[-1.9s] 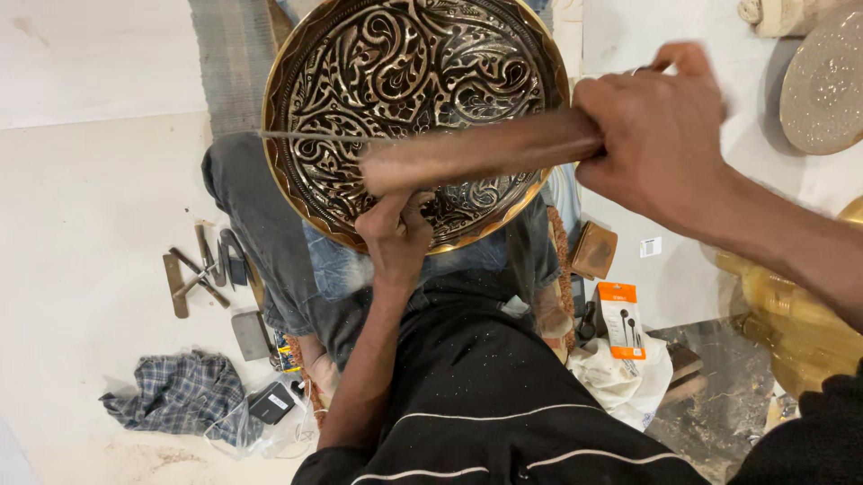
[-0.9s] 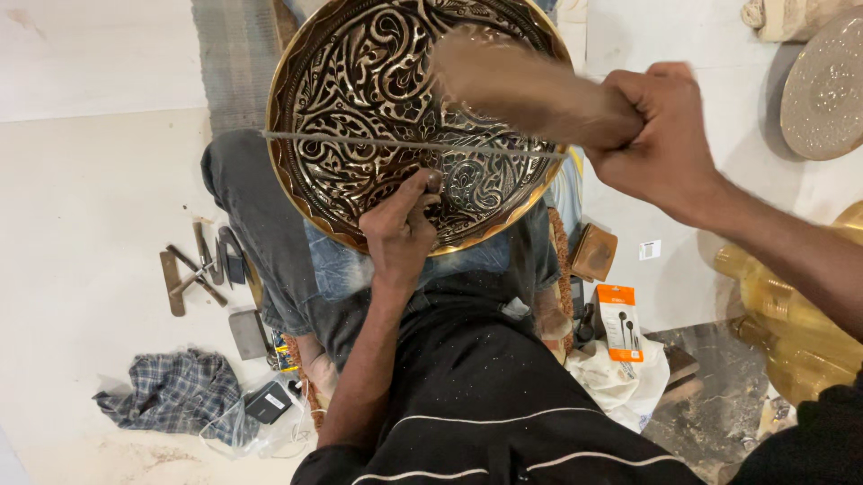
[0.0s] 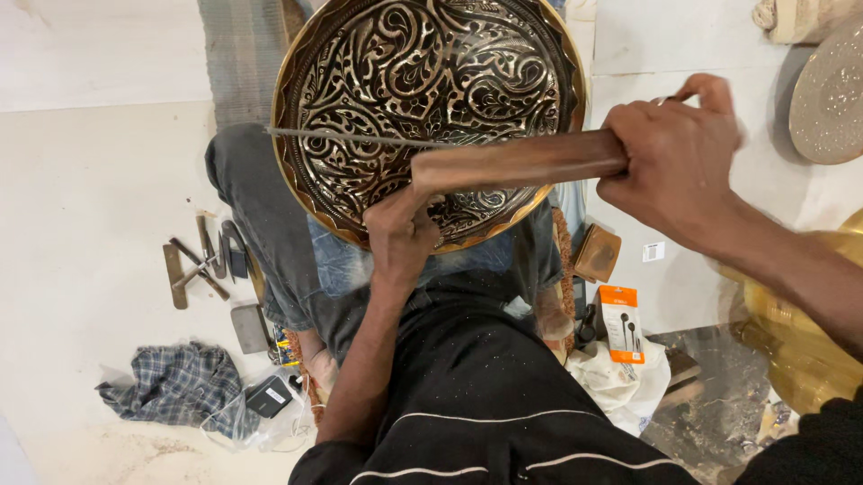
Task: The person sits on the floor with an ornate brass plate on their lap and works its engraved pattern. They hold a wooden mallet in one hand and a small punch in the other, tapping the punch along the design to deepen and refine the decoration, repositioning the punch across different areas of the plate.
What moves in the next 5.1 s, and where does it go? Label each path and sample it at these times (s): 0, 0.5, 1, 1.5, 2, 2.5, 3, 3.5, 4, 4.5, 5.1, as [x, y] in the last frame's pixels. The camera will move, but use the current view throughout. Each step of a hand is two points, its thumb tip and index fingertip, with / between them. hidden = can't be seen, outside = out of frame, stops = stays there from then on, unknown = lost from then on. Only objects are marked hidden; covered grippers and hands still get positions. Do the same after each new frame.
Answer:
wooden mallet stick: [560, 156] [573, 150] [521, 163] [529, 169] [586, 178] [590, 172] [584, 176] [582, 167] [582, 173] [578, 173] [583, 159]
small metal punch: [402, 180] [380, 180] [425, 198] [433, 196] [428, 220] [431, 216] [432, 223] [436, 216] [438, 222] [436, 219] [446, 200]
left hand: [420, 212]/[434, 168] [409, 195]/[396, 169] [418, 210]/[424, 184] [418, 216]/[423, 183] [427, 221]/[421, 181] [428, 220]/[427, 186] [431, 221]/[427, 180] [428, 219]/[426, 182] [430, 223]/[427, 188] [428, 225]/[427, 183] [429, 220]/[434, 185]
right hand: [615, 164]/[622, 149] [562, 210]/[581, 203] [545, 216]/[561, 188] [594, 192]/[583, 155] [625, 202]/[636, 178] [639, 186]/[649, 169] [645, 195]/[649, 171] [648, 189]/[656, 169] [650, 193]/[649, 170] [634, 192]/[637, 165] [642, 186]/[652, 175]

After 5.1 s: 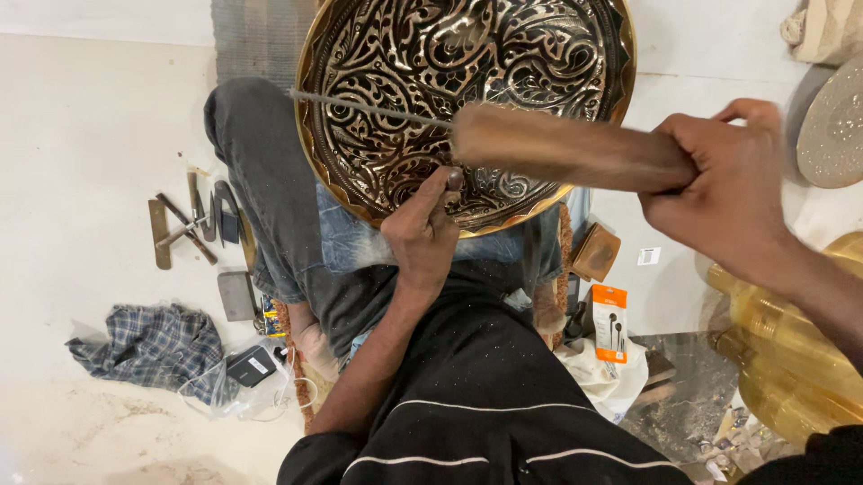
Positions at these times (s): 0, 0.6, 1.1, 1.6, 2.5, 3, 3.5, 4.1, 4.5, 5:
wooden mallet stick: [600, 155] [599, 159] [634, 127] [610, 181] [562, 224] [594, 206] [571, 207] [588, 225] [609, 222] [597, 213]
small metal punch: [453, 182] [456, 183] [458, 180] [454, 191] [452, 208] [507, 174] [514, 195] stops
left hand: [433, 201]/[443, 165] [436, 206]/[441, 163] [437, 206]/[448, 163] [438, 212]/[448, 168] [452, 229]/[468, 205] [486, 200]/[512, 158] [482, 197]/[524, 184] [475, 194]/[525, 179] [484, 202]/[523, 178] [498, 204]/[524, 180]
right hand: [657, 189]/[668, 179] [641, 187]/[665, 173] [645, 190]/[663, 179] [655, 207]/[662, 191] [483, 281]/[495, 272] [526, 254]/[534, 249] [549, 251]/[568, 246] [594, 260]/[605, 253] [598, 258]/[614, 257] [595, 252]/[603, 246]

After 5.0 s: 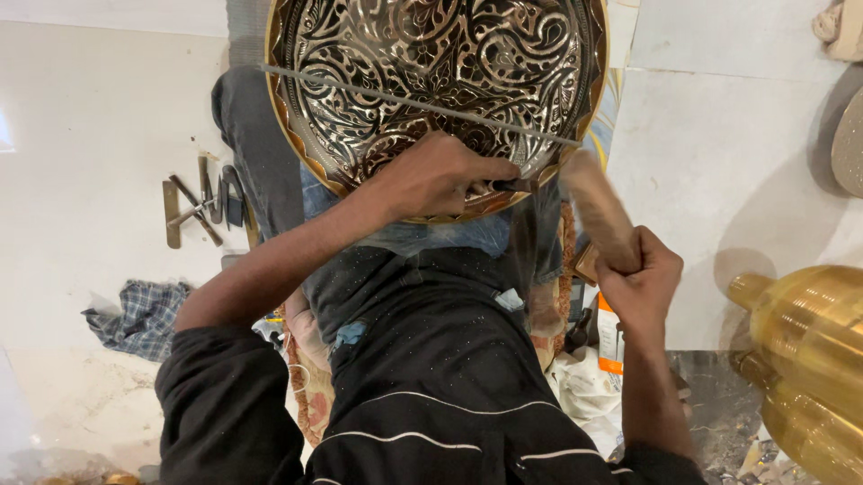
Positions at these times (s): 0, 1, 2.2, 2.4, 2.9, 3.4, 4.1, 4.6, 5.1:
wooden mallet stick: [603, 216] [584, 218] [580, 212] [584, 213] [570, 217] [556, 218] [559, 217] [590, 210] [570, 217]
small metal punch: [512, 185] [506, 183] [501, 181] [505, 182] [492, 181] [479, 184] stops
left hand: [495, 199]/[521, 175] [492, 200]/[514, 174] [490, 198]/[510, 173] [482, 191]/[511, 170] [484, 199]/[498, 174] [472, 207]/[492, 172] [467, 205]/[484, 176] [454, 205]/[482, 163] [455, 209]/[474, 171]
right hand: [599, 256]/[608, 250] [601, 254]/[611, 247] [589, 255]/[605, 247] stops

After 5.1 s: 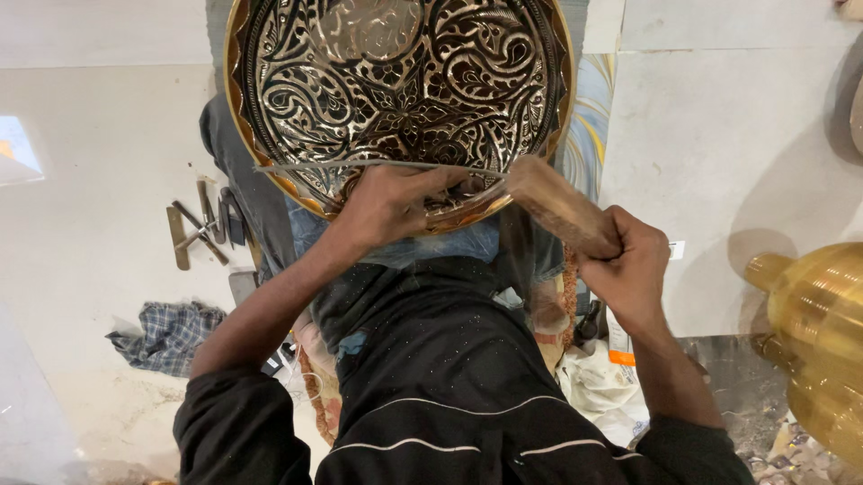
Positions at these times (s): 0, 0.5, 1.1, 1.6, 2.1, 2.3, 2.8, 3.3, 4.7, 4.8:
wooden mallet stick: [569, 212] [582, 207] [545, 210] [572, 207] [548, 210] [561, 205] [547, 202] [626, 179] [595, 185] [717, 170]
left hand: [450, 213]/[465, 174] [435, 213]/[463, 170] [427, 209]/[461, 173] [442, 218]/[459, 172] [425, 202]/[459, 171] [440, 212]/[455, 172] [425, 211]/[457, 170] [423, 209]/[455, 167] [416, 210]/[450, 164] [420, 202]/[454, 162]
right hand: [587, 251]/[598, 235] [579, 244]/[590, 232] [581, 249]/[590, 231] [580, 243]/[593, 228] [581, 245]/[588, 225] [580, 238]/[591, 218] [581, 234]/[589, 214] [581, 234]/[593, 222] [582, 214]/[595, 207] [582, 215]/[599, 214]

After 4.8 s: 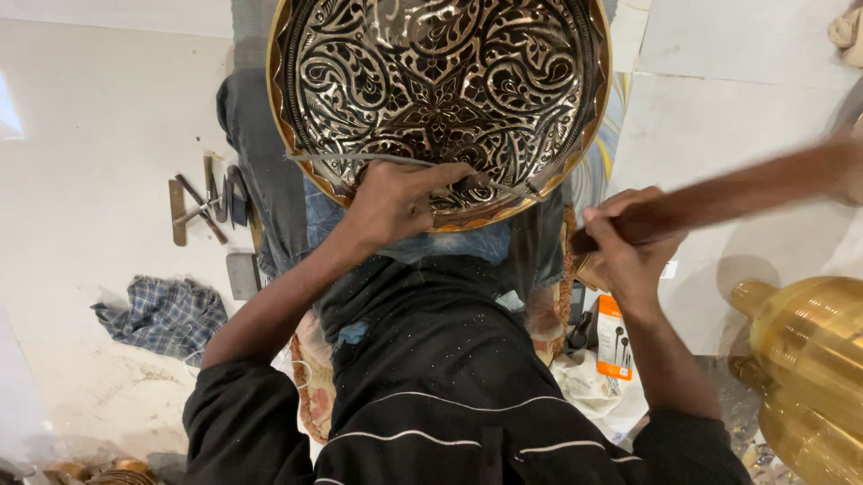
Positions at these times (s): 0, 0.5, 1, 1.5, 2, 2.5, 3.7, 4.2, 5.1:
wooden mallet stick: [721, 195] [728, 218] [553, 198] [551, 220] [631, 155] [728, 29] [641, 189] [613, 221] [552, 217]
small metal punch: [476, 181] [476, 182] [469, 180] [465, 180] [346, 125] outside [474, 176] [429, 143] [490, 179]
thin grey strap: [418, 163] [418, 163] [418, 163] [418, 163] [442, 174] [447, 58] [442, 72] stops
left hand: [429, 199]/[468, 163] [429, 205]/[465, 166] [424, 203]/[467, 163] [420, 198]/[460, 161] [365, 156]/[350, 107] [282, 23]/outside [430, 198]/[476, 157] [423, 162]/[455, 136] [441, 179]/[502, 165]
right hand: [586, 226]/[603, 227] [592, 218]/[617, 211] [573, 240]/[586, 221] [569, 265]/[584, 249] [544, 164]/[559, 155] [608, 51]/[639, 37] [546, 238]/[561, 233] [523, 253]/[542, 246] [522, 244]/[541, 234]

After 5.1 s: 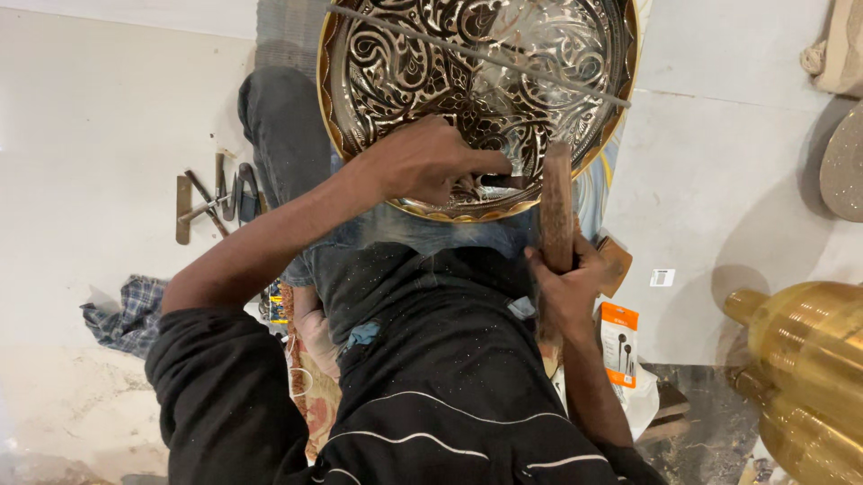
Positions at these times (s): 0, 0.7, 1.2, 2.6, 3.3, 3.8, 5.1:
wooden mallet stick: [557, 222] [657, 218] [620, 222] [663, 241] [657, 247] [601, 230] [455, 136]
small metal punch: [502, 181] [508, 177] [508, 177] [506, 176] [508, 177] [475, 115] [420, 167]
left hand: [452, 181]/[514, 167] [464, 173]/[525, 160] [465, 170]/[528, 163] [458, 172]/[527, 163] [462, 173]/[529, 160] [457, 121]/[494, 92] [405, 168]/[431, 146]
right hand: [527, 249]/[546, 240] [594, 233]/[610, 235] [575, 223]/[595, 225] [576, 205]/[597, 206] [583, 213]/[605, 220] [547, 231]/[559, 237] [543, 207]/[549, 162]

